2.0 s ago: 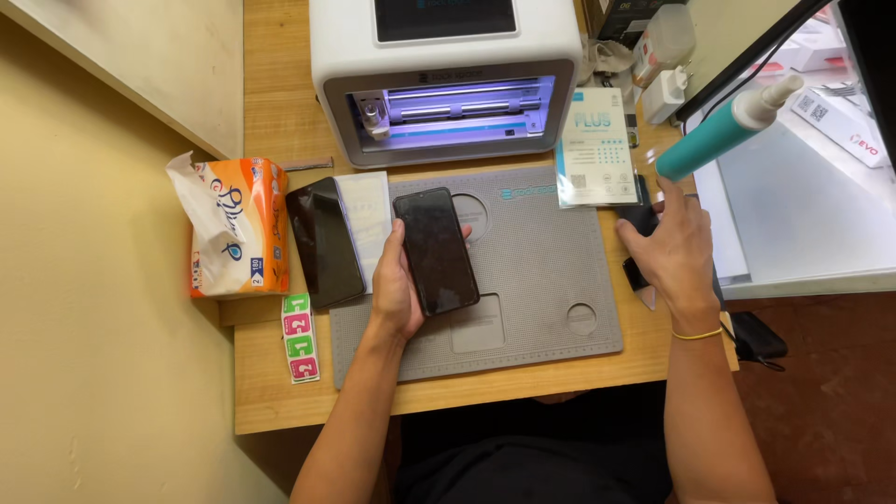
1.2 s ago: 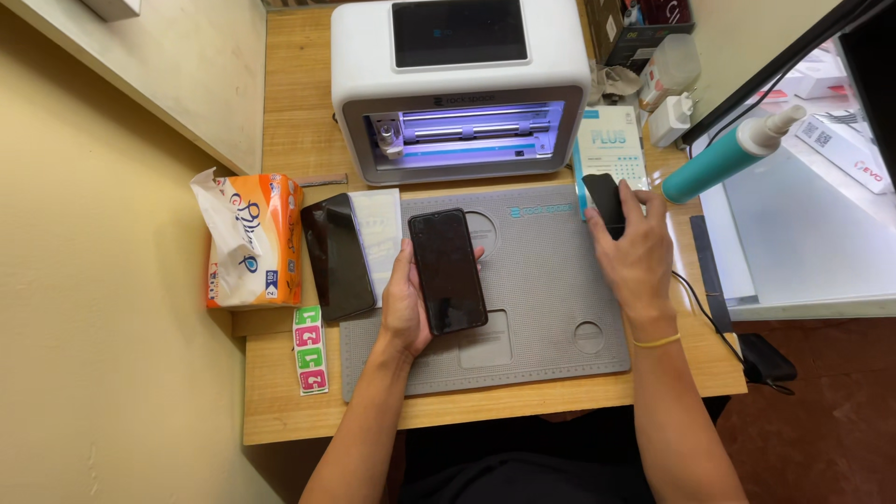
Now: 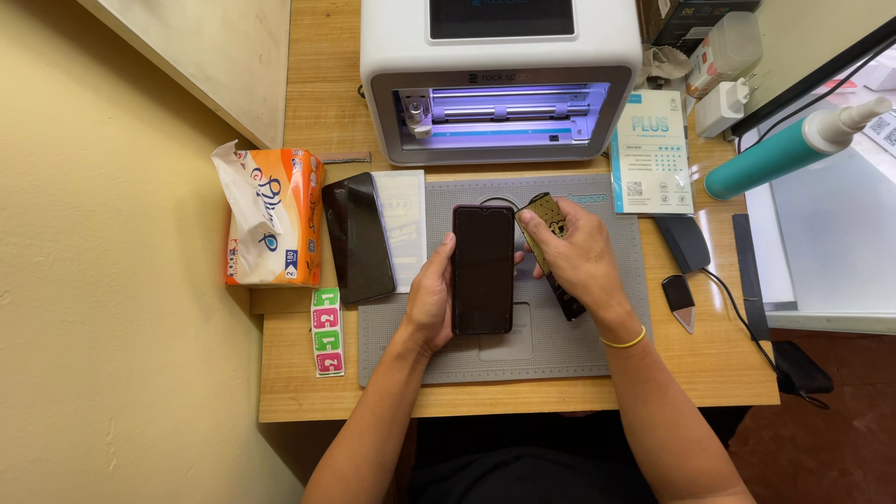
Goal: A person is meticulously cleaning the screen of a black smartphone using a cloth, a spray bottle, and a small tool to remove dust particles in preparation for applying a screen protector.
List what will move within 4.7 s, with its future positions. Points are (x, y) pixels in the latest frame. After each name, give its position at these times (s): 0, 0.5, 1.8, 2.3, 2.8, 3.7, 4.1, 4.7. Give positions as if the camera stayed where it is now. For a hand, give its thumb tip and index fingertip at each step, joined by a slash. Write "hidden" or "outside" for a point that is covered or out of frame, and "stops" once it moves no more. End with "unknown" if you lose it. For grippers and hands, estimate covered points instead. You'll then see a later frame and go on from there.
black smartphone: (483, 270) (483, 267) (485, 269) (484, 263) (482, 245) (494, 233) stops
clear screen protector: (483, 270) (483, 267) (485, 269) (484, 263) (482, 245) (494, 233) stops
left hand: (461, 240)/(499, 235) (465, 236)/(501, 236) (491, 245)/(494, 248) (487, 238)/(485, 234) (488, 217)/(489, 214) (502, 199)/(502, 204) stops
right hand: (524, 219)/(533, 218) (520, 222)/(523, 230) (515, 218)/(521, 245) (516, 218)/(522, 211) (520, 214)/(525, 228) (532, 216)/(540, 229) (527, 231)/(534, 228) (526, 238)/(526, 241)

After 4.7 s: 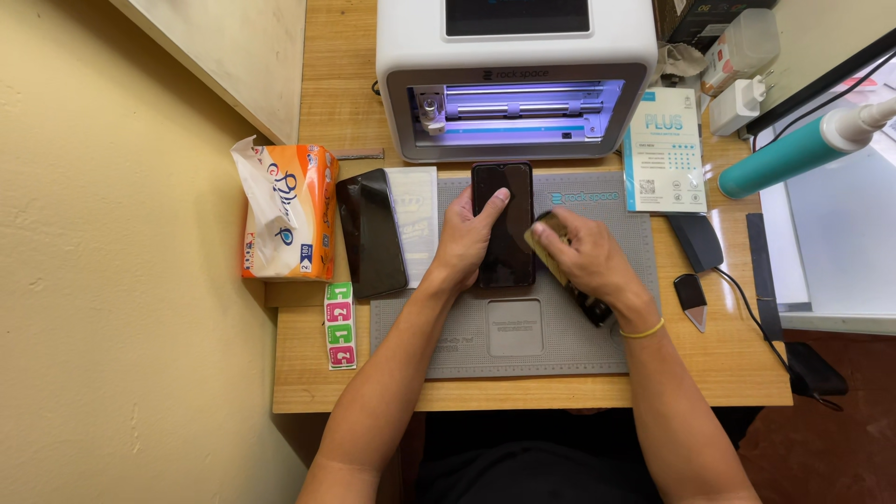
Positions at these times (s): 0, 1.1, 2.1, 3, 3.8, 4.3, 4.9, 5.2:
black smartphone: (503, 225) (499, 219) (481, 207) (507, 218) (507, 204) stops
gold and black backing card: (568, 269) (570, 289) (544, 302) (592, 269) (564, 278) (553, 282) (539, 288) (536, 289)
clear screen protector: (503, 225) (499, 219) (481, 207) (507, 218) (507, 204) stops
left hand: (509, 193)/(508, 200) (501, 187)/(502, 191) (462, 186)/(465, 178) (494, 206)/(492, 205) (504, 196)/(493, 200) stops
right hand: (538, 235)/(537, 238) (544, 249)/(550, 274) (544, 254)/(530, 272) (597, 216)/(588, 230) (572, 225)/(559, 248) (558, 230)/(548, 255) (541, 231)/(541, 267) (539, 232)/(539, 268)

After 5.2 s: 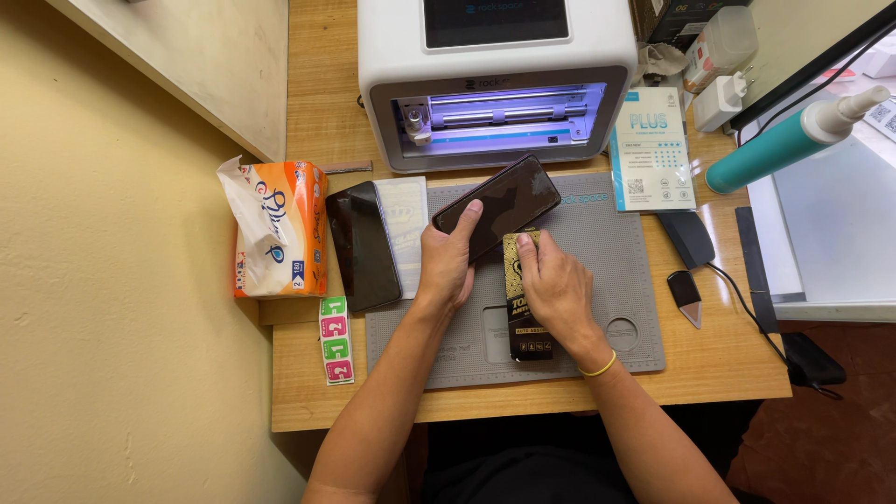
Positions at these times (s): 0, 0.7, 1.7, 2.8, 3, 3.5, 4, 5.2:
black smartphone: (497, 209) (497, 203) (501, 193) (504, 189) (504, 190) (478, 190) (465, 188) (471, 193)
gold and black backing card: (528, 295) (518, 303) (508, 313) (509, 309) (510, 308) (591, 333) (588, 306) (635, 267)
clear screen protector: (497, 209) (497, 203) (501, 193) (505, 189) (507, 190) (577, 228) (568, 271) (540, 258)
left hand: (489, 201)/(481, 205) (487, 201)/(481, 205) (442, 208)/(475, 190) (446, 211)/(477, 198) (446, 211)/(477, 199) (420, 205)/(453, 196) (405, 209)/(435, 193) (404, 200)/(438, 195)
right hand: (528, 238)/(530, 273) (516, 246)/(520, 280) (505, 255)/(501, 288) (508, 250)/(495, 272) (508, 252)/(497, 271) (569, 294)/(581, 313) (571, 333)/(591, 321) (527, 291)/(557, 243)

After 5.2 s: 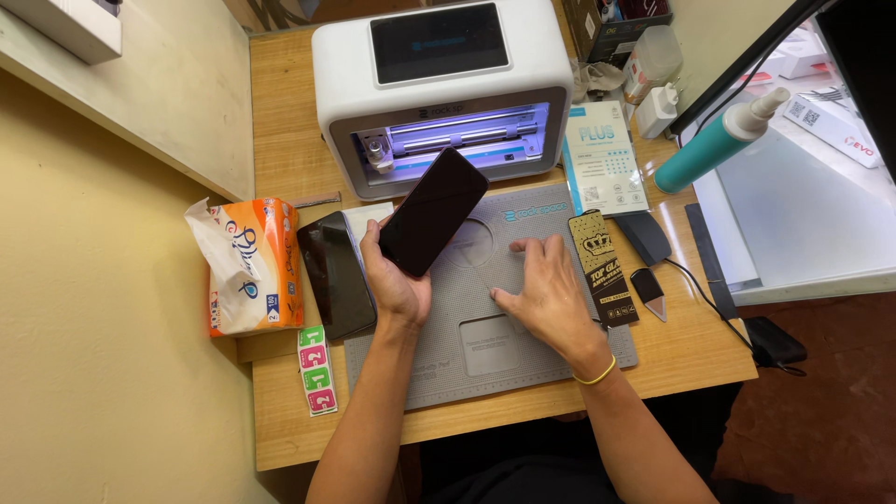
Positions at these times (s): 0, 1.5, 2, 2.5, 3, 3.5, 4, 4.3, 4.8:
black smartphone: (433, 213) (461, 250) (464, 245) (468, 249) (460, 268) (465, 283) (469, 282) (468, 286) (474, 291)
clear screen protector: (507, 269) (291, 164) (278, 156) (294, 119) (294, 119) hidden hidden hidden hidden
white tissue: (220, 252) (220, 252) (220, 252) (220, 252) (220, 252) (224, 258) (189, 257) (135, 246) (434, 311)
left hand: (370, 225)/(402, 218) (446, 240)/(426, 247) (446, 224)/(419, 255) (454, 207)/(423, 248) (425, 225)/(464, 237) (254, 278)/(214, 285) (152, 264)/(152, 276) (74, 266)/(74, 276) (406, 315)/(412, 305)
right hand: (497, 301)/(522, 253) (303, 187)/(323, 170) (269, 198)/(279, 184) (280, 211)/(255, 165) (494, 305)/(477, 233) (501, 315)/(481, 248) (484, 316)/(478, 250) (474, 308)/(471, 245) (481, 309)/(453, 247)

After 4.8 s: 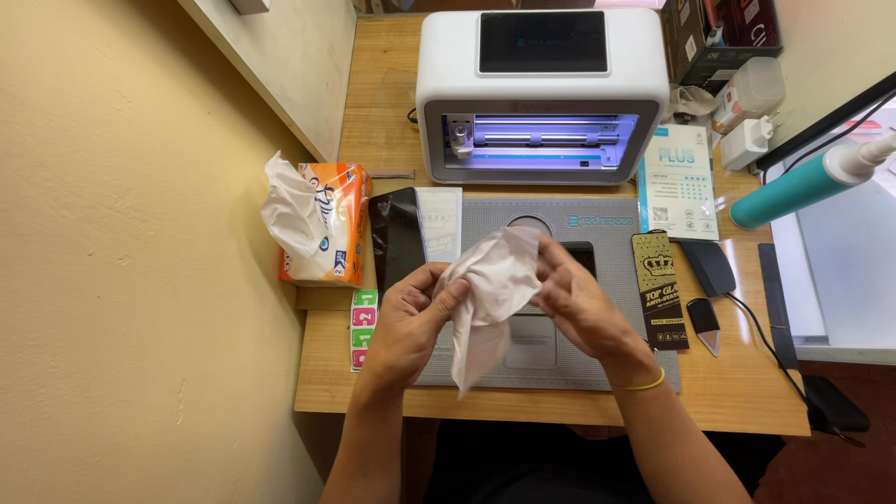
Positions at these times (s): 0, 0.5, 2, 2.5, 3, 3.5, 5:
white tissue: (490, 291) (493, 291) (513, 304) (494, 313) stops
teal spray bottle: (805, 185) (805, 185) (805, 185) (805, 185) (791, 244) (645, 332) (799, 189)
left hand: (466, 287)/(472, 281) (470, 311)/(419, 246) (502, 311)/(508, 294) (490, 312)/(464, 286) (477, 314)/(456, 293) (480, 313)/(454, 291) (476, 313)/(471, 294)
right hand: (542, 295)/(518, 235) (547, 276)/(565, 227) (514, 334)/(522, 285) (655, 250)/(710, 227) (818, 221)/outside (654, 288)/(628, 228) (805, 158)/(861, 151)

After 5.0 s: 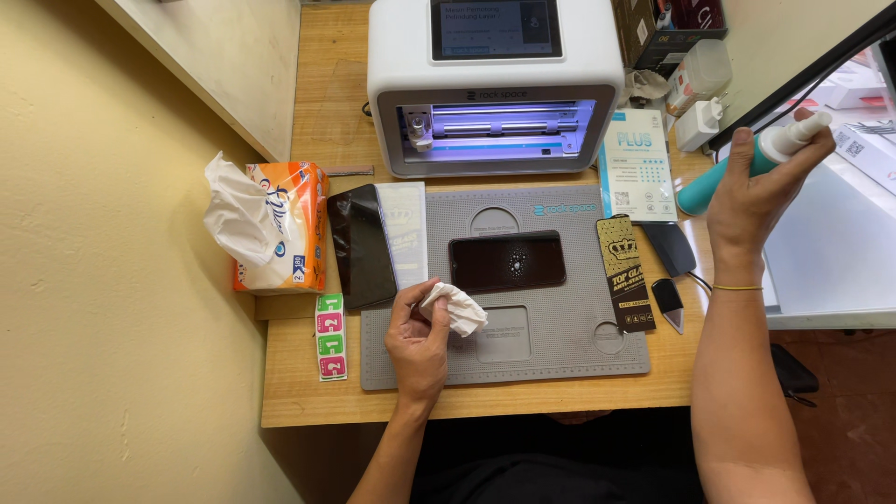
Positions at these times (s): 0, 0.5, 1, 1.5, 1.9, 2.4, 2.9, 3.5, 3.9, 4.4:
white tissue: (455, 308) (470, 307) (510, 299) (541, 249) (510, 264) (532, 245) (531, 225) (530, 223) (493, 246) (540, 218)
left hand: (444, 309)/(438, 290) (453, 315)/(443, 297) (500, 299)/(492, 280) (462, 304)/(462, 233) (473, 312)/(461, 237) (476, 314)/(457, 239) (478, 312)/(454, 239) (488, 314)/(452, 243) stops
right hand: (751, 136)/(801, 127) (745, 208)/(826, 185) (515, 319)/(510, 289) (557, 274)/(544, 256) (522, 313)/(491, 280) (535, 284)/(513, 252) (543, 268)/(518, 236) (540, 267)/(516, 236) (479, 297)/(472, 258) (539, 258)/(518, 228)

